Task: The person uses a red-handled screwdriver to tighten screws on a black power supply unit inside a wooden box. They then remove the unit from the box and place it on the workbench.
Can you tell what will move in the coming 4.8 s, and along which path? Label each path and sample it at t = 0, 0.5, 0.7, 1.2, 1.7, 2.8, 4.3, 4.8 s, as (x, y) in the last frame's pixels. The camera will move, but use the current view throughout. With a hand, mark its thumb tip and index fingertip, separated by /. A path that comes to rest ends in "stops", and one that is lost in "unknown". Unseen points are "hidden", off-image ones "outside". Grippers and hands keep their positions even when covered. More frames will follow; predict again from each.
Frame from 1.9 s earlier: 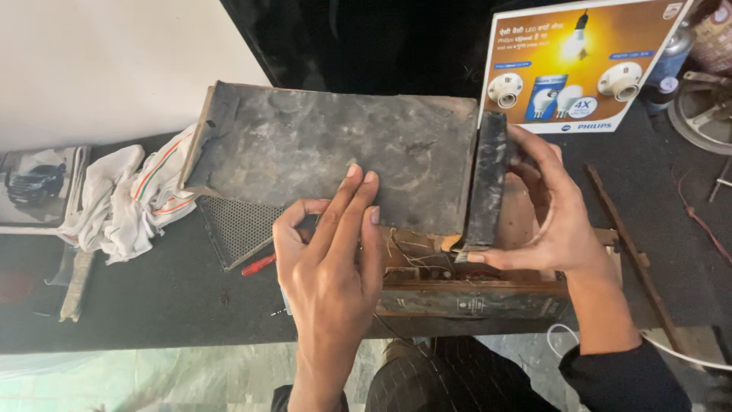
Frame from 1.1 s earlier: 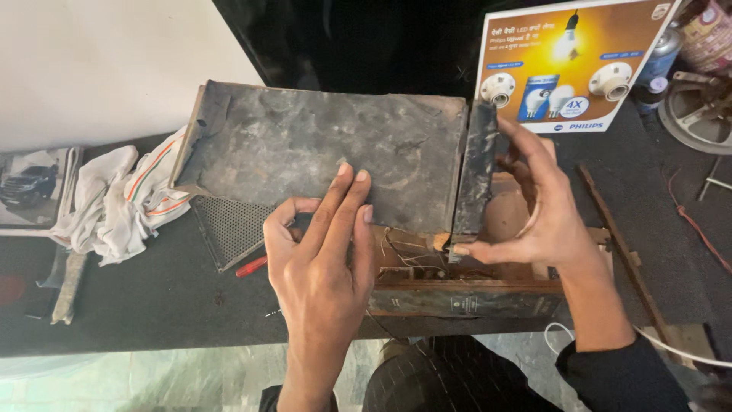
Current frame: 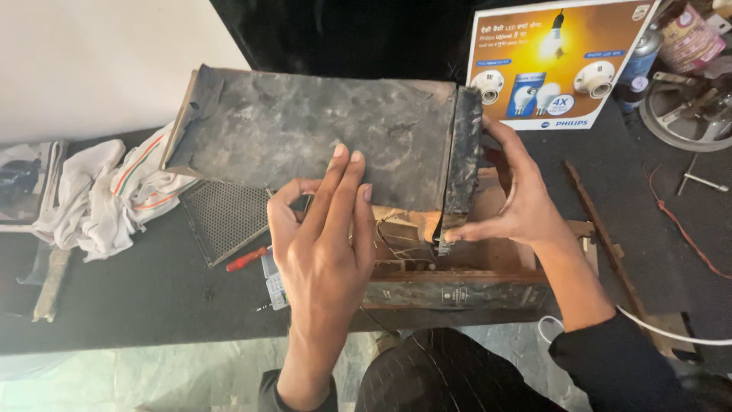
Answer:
black-covered wooden box: (316, 142) (317, 143) (320, 147) (320, 145) (307, 145) (301, 144) (300, 147) (307, 140)
black power supply panel unit: (462, 162) (471, 159) (470, 162) (470, 162) (449, 166) (433, 180) (450, 184) (461, 169)
left hand: (361, 188)/(352, 156) (359, 188)/(352, 158) (359, 190)/(352, 161) (359, 188)/(355, 161) (333, 191)/(334, 163) (314, 188)/(320, 162) (318, 189)/(323, 168) (358, 232)/(340, 209)
right hand: (451, 239)/(476, 116) (442, 247)/(474, 116) (437, 245)/(479, 117) (433, 241)/(480, 116) (445, 267)/(477, 127) (427, 256)/(470, 167) (421, 252)/(477, 177) (429, 246)/(467, 170)

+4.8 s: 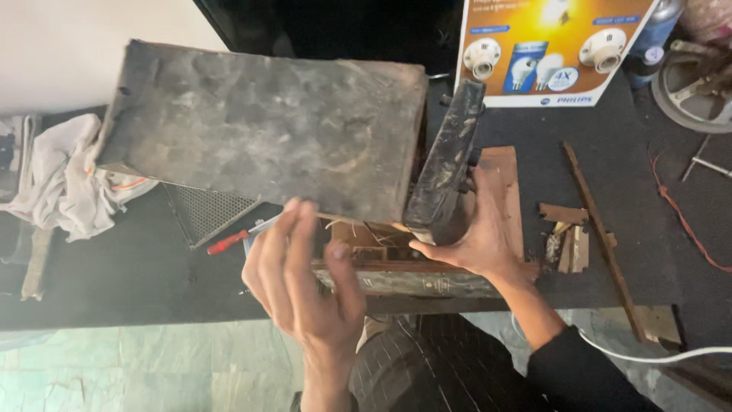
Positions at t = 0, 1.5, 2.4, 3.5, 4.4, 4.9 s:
black-covered wooden box: (270, 135) (310, 138) (293, 142) stops
black power supply panel unit: (448, 162) (528, 158) (480, 152) (532, 121) (467, 157) (472, 158)
left hand: (330, 236)/(308, 212) (332, 209)/(318, 193) (427, 235)/(403, 227) (421, 238)/(401, 231) (400, 247)/(395, 233) (323, 208)/(318, 197)
right hand: (414, 244)/(455, 164) (436, 246)/(441, 229) (441, 240)/(454, 180) (487, 240)/(505, 190) (410, 251)/(423, 191) (409, 247)/(421, 200)

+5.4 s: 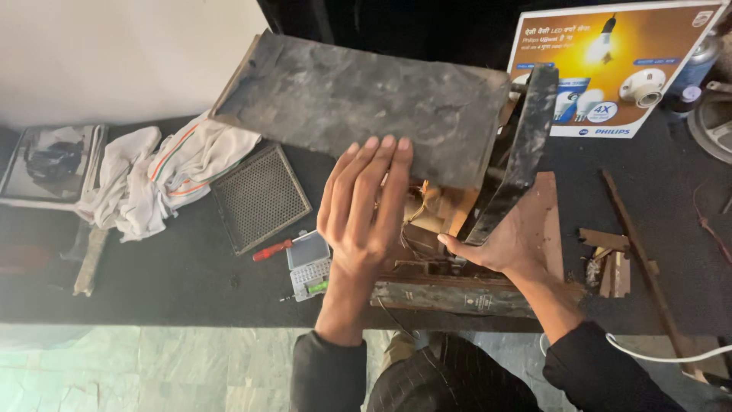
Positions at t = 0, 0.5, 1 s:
black-covered wooden box: (368, 117) (396, 79) (436, 73)
black power supply panel unit: (517, 158) (583, 160) (622, 167)
left hand: (399, 158)/(404, 140) (431, 121)/(443, 103) (450, 122)/(470, 105)
right hand: (443, 240)/(460, 190) (438, 228)/(459, 198) (454, 225)/(485, 187)

